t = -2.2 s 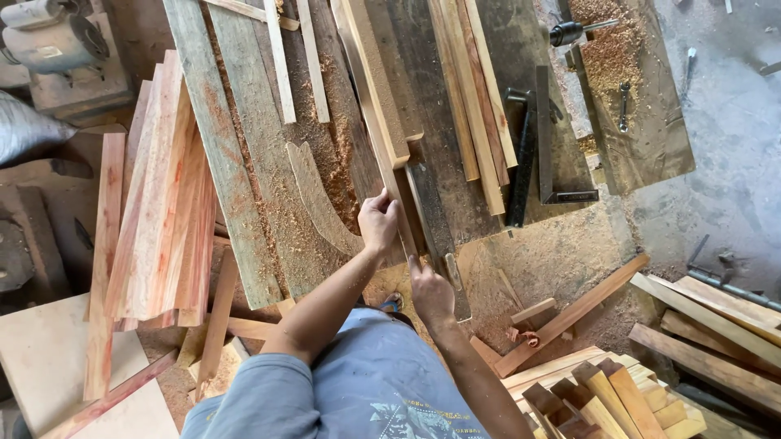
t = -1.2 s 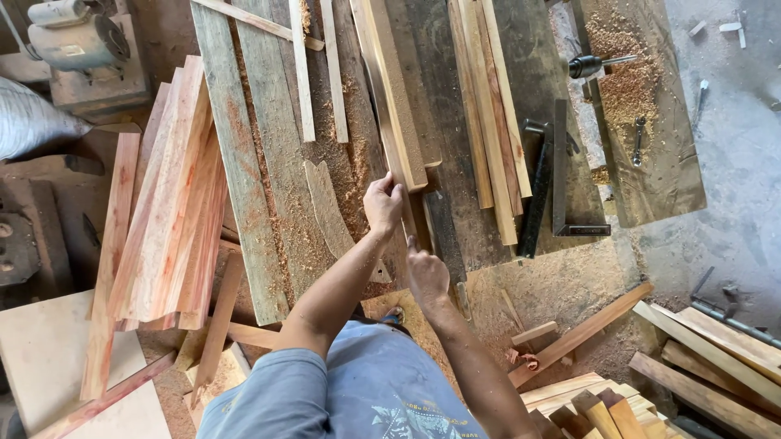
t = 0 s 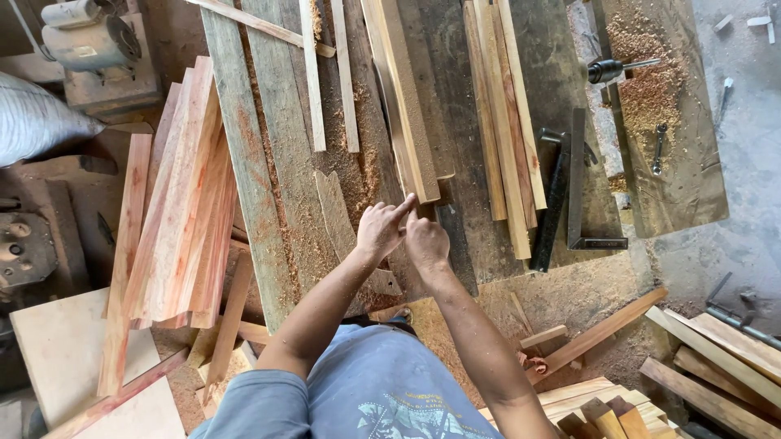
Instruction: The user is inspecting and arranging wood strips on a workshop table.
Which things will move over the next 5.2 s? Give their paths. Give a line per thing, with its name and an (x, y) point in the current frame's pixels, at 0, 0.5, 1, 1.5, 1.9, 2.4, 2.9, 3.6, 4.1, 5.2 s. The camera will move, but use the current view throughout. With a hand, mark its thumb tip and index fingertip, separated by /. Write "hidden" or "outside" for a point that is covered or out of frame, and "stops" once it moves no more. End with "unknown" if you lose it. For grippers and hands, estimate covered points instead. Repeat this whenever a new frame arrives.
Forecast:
pale wood strip: (384, 88) (383, 92) (383, 87) (381, 90) (380, 84) (379, 53) (362, 24) (368, 22) (361, 7) outside
curved wooden push stick: (342, 234) (342, 234) (342, 232) (422, 253) (415, 238) (411, 213) (392, 192) (387, 175) (381, 150) (350, 78)
left hand: (407, 229)/(410, 192) (411, 223)/(410, 184) (407, 206)/(402, 167) (390, 185)/(403, 162) (383, 177)/(401, 160) (315, 39)/(315, 44) (365, 37)/(358, 40) (367, 32)/(361, 34) (369, 33)/(361, 36) (365, 15)/(355, 29)
right hand: (413, 222)/(415, 205) (387, 268)/(393, 257) (382, 292)/(369, 263) (433, 318)/(448, 286) (422, 288)/(435, 255) (414, 266)/(426, 232) (391, 246)/(404, 213) (384, 226)/(398, 195) (377, 197)/(388, 163) (351, 131)/(357, 96)

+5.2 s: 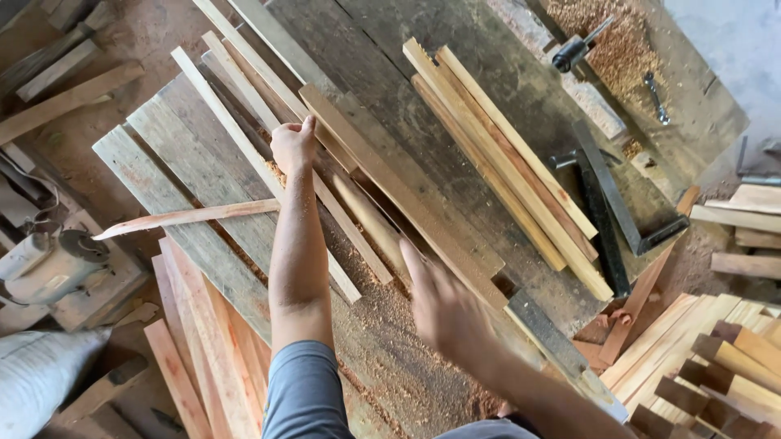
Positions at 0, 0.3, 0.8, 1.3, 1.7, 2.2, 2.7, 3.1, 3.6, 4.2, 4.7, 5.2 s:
pale wood strip: (275, 83) (293, 85) (261, 86) (281, 109) (259, 172) outside outside outside outside (384, 420) (385, 419) (381, 364)
curved wooden push stick: (372, 226) (433, 358) (449, 378) stops
metal try square with black handle: (614, 201) (614, 201) (614, 201) (624, 217) (629, 199) (512, 245) outside outside outside (375, 376) (421, 416) outside
left hand: (314, 116)/(308, 133) (308, 107)/(293, 117) (297, 127)/(270, 108) (305, 141)/(286, 120) (283, 235)/(296, 230) outside outside outside outside outside/(414, 438) outside outside
right hand: (418, 289)/(405, 254) (479, 401)/(462, 382) (590, 313)/(590, 302) (658, 271)/(648, 244) (654, 256)/(656, 239) (584, 325)/(597, 313) outside outside outside (492, 419)/(486, 398) outside/(481, 419) (478, 427)/(475, 411)

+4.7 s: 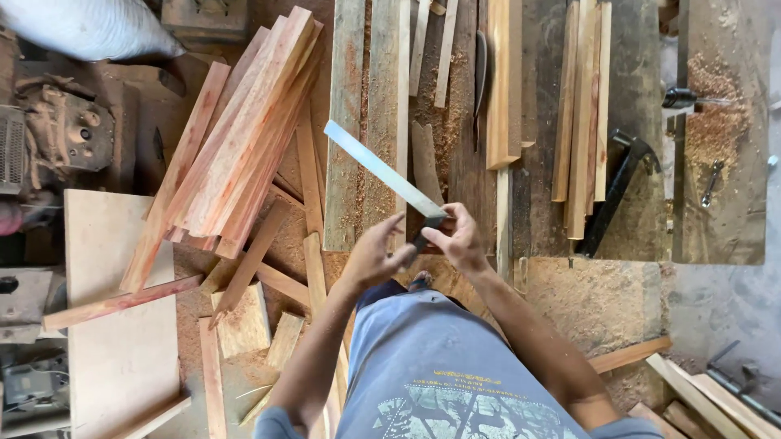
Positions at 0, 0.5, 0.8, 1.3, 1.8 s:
pale wood strip: (403, 116) (409, 134) (417, 143) (439, 140) (442, 107)
metal try square with black handle: (397, 183) (317, 145) (301, 163) (409, 129) (534, 162)
left hand: (408, 243)/(397, 226) (310, 215)/(301, 198) (257, 231)/(251, 223) (355, 216)/(350, 210) (439, 203)/(442, 192)
right hand: (428, 231)/(436, 213) (401, 272)/(405, 269) (416, 275)/(417, 258) (467, 261)/(464, 224) (466, 233)/(467, 193)

